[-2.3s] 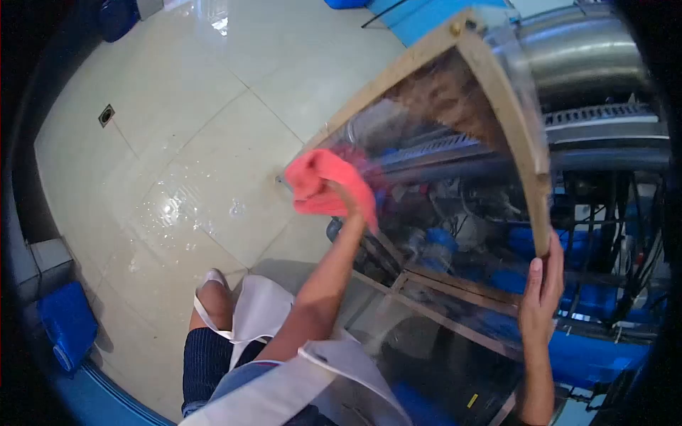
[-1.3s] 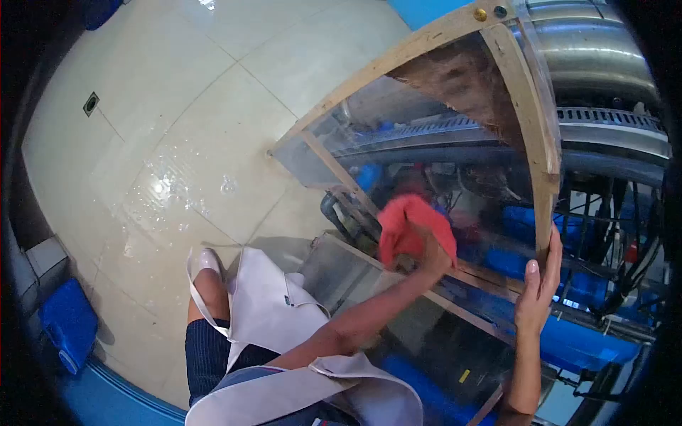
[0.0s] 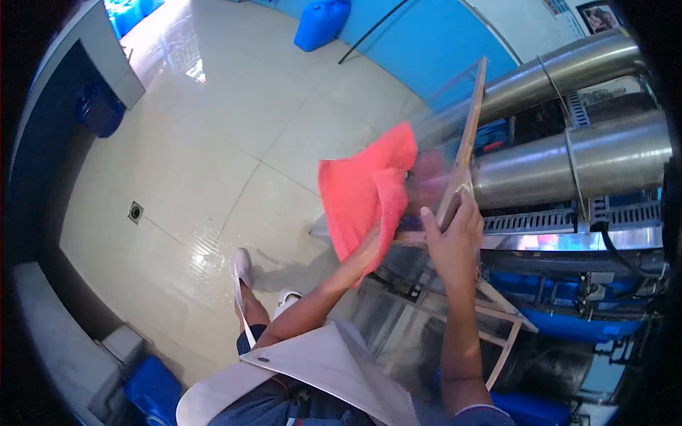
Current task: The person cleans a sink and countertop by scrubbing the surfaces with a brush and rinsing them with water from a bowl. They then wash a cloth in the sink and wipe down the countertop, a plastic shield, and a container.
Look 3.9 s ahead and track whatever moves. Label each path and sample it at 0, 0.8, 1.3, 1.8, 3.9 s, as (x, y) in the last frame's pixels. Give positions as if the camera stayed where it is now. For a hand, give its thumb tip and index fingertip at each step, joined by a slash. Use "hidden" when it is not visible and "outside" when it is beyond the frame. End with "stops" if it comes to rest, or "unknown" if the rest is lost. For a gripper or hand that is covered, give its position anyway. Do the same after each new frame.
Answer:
red cloth: (365, 197) (363, 196) (338, 226) (350, 199) (350, 196)
left hand: (398, 236)/(397, 219) (401, 235)/(408, 213) (365, 237)/(363, 225) (365, 205)/(367, 193) (277, 186)/(272, 178)
right hand: (433, 217)/(470, 193) (431, 208)/(459, 184) (425, 205)/(452, 188) (425, 200)/(453, 184) (439, 133)/(454, 153)

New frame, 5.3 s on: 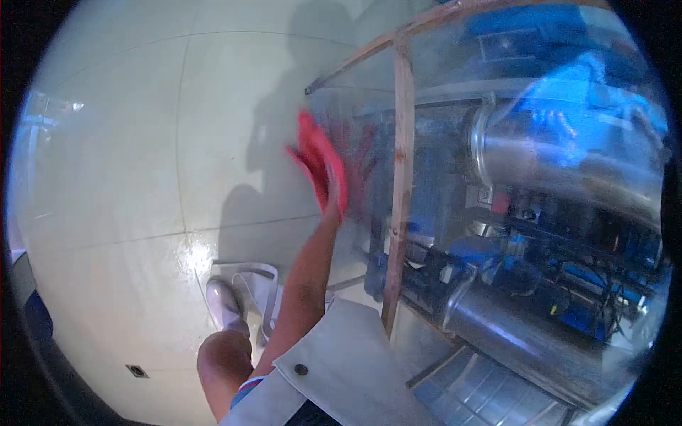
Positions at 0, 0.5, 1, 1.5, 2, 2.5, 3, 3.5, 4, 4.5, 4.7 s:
red cloth: hidden hidden (331, 316) (338, 283) (425, 357) (379, 330) outside hidden hidden hidden hidden

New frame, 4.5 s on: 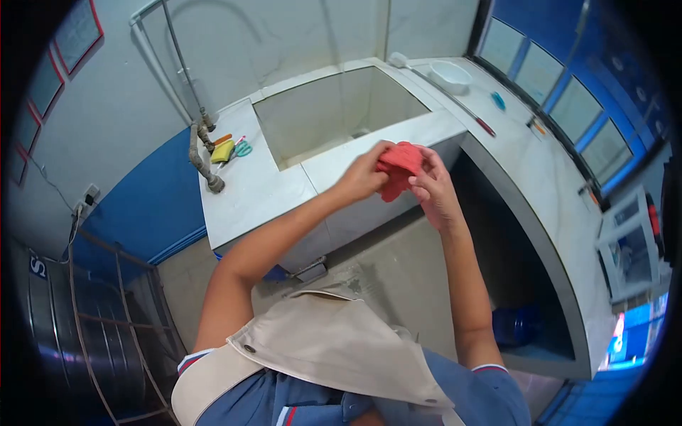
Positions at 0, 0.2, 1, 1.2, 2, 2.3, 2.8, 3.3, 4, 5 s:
red cloth: (400, 167) (333, 124) (348, 86) (349, 81) (345, 83) (355, 84) (373, 76) (421, 107) (538, 160) (455, 103)
white plastic bowl: (450, 77) (450, 77) (450, 77) (450, 77) (450, 77) (450, 77) (450, 77) (450, 77) (450, 77) (350, 51)
left hand: (386, 179)/(398, 152) (327, 116)/(329, 98) (348, 70)/(346, 70) (349, 68)/(346, 68) (354, 55)/(354, 57) (368, 64)/(364, 71) (395, 71)/(391, 75) (439, 97)/(436, 101) (543, 127)/(532, 122) (353, 59)/(356, 56)
right hand: (416, 177)/(415, 150) (378, 118)/(372, 112) (342, 48)/(340, 51) (343, 49)/(340, 52) (364, 68)/(350, 66) (369, 58)/(364, 62) (374, 56)/(375, 60) (440, 86)/(438, 96) (567, 151)/(564, 152) (459, 76)/(462, 73)

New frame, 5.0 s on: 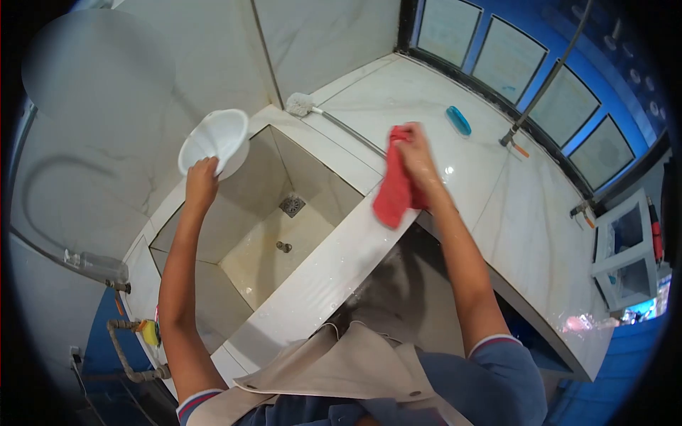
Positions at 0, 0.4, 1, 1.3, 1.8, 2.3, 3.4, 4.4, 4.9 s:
red cloth: (397, 181) (381, 192) (381, 192) (381, 192) (381, 192) (385, 175) (293, 155) (384, 78) (268, 169)
white plastic bowl: (215, 145) (210, 146) (222, 138) (221, 139) (219, 141) (214, 145) (216, 143) (224, 133) (209, 143)
long metal brush with white head and red grip: (352, 132) (377, 147) (508, 150) (506, 165) stops
small blue scrub brush: (458, 120) (458, 120) (458, 120) (458, 120) (512, 162) (534, 179) stops
right hand: (397, 143)/(402, 132) (400, 164)/(400, 152) (514, 187)/(517, 176) (486, 146)/(486, 137) (516, 169)/(517, 165) (403, 168)/(397, 162) (312, 131)/(304, 126) (388, 73)/(387, 65) (280, 144)/(272, 143)

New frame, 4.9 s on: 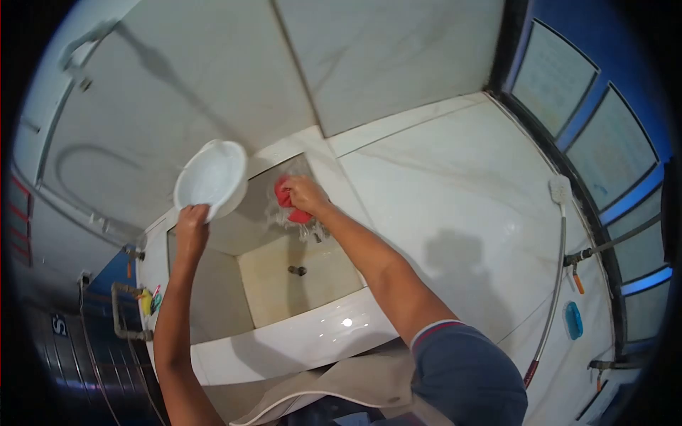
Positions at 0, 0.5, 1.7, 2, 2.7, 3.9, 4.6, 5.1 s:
red cloth: (291, 200) (480, 224) (486, 394) outside hidden hidden hidden outside
white plastic bowl: (211, 180) (202, 203) outside outside hidden hidden hidden hidden
left hand: (204, 219)/(208, 210) (196, 238)/(200, 233) outside outside unknown
right hand: (298, 188)/(290, 184) (486, 224)/(481, 209) (482, 418)/(487, 409) outside unknown

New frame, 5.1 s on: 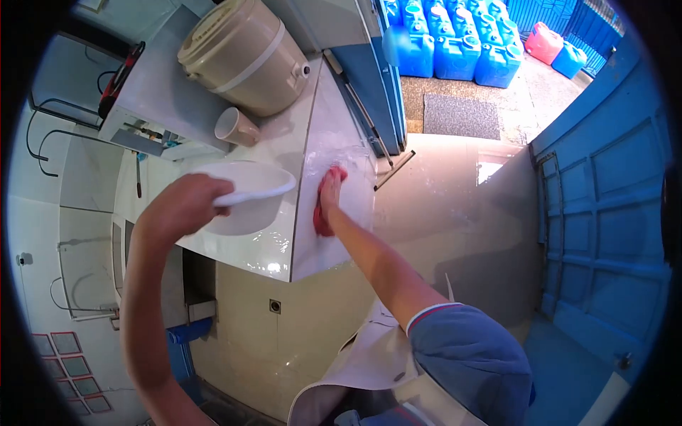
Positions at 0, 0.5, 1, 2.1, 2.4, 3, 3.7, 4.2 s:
red cloth: (327, 199) (323, 197) (296, 206) (137, 222) (134, 207) (121, 196) (107, 217) (117, 209)
white plastic bowl: (240, 196) (191, 303) (179, 351) (118, 312) (102, 288) (103, 248) (99, 250) (98, 250)
left hand: (221, 209)/(221, 206) (190, 344)/(186, 340) (186, 374)/(180, 371) (122, 322)/(120, 322) (107, 298)/(105, 297) (108, 255)/(106, 252) (103, 257)/(102, 255) (102, 259)/(101, 256)
right hand: (327, 175)/(335, 168) (320, 170)/(326, 162) (282, 204)/(284, 183) (135, 227)/(132, 223) (130, 211)/(128, 204) (119, 202)/(117, 197) (102, 213)/(103, 212) (116, 214)/(116, 211)

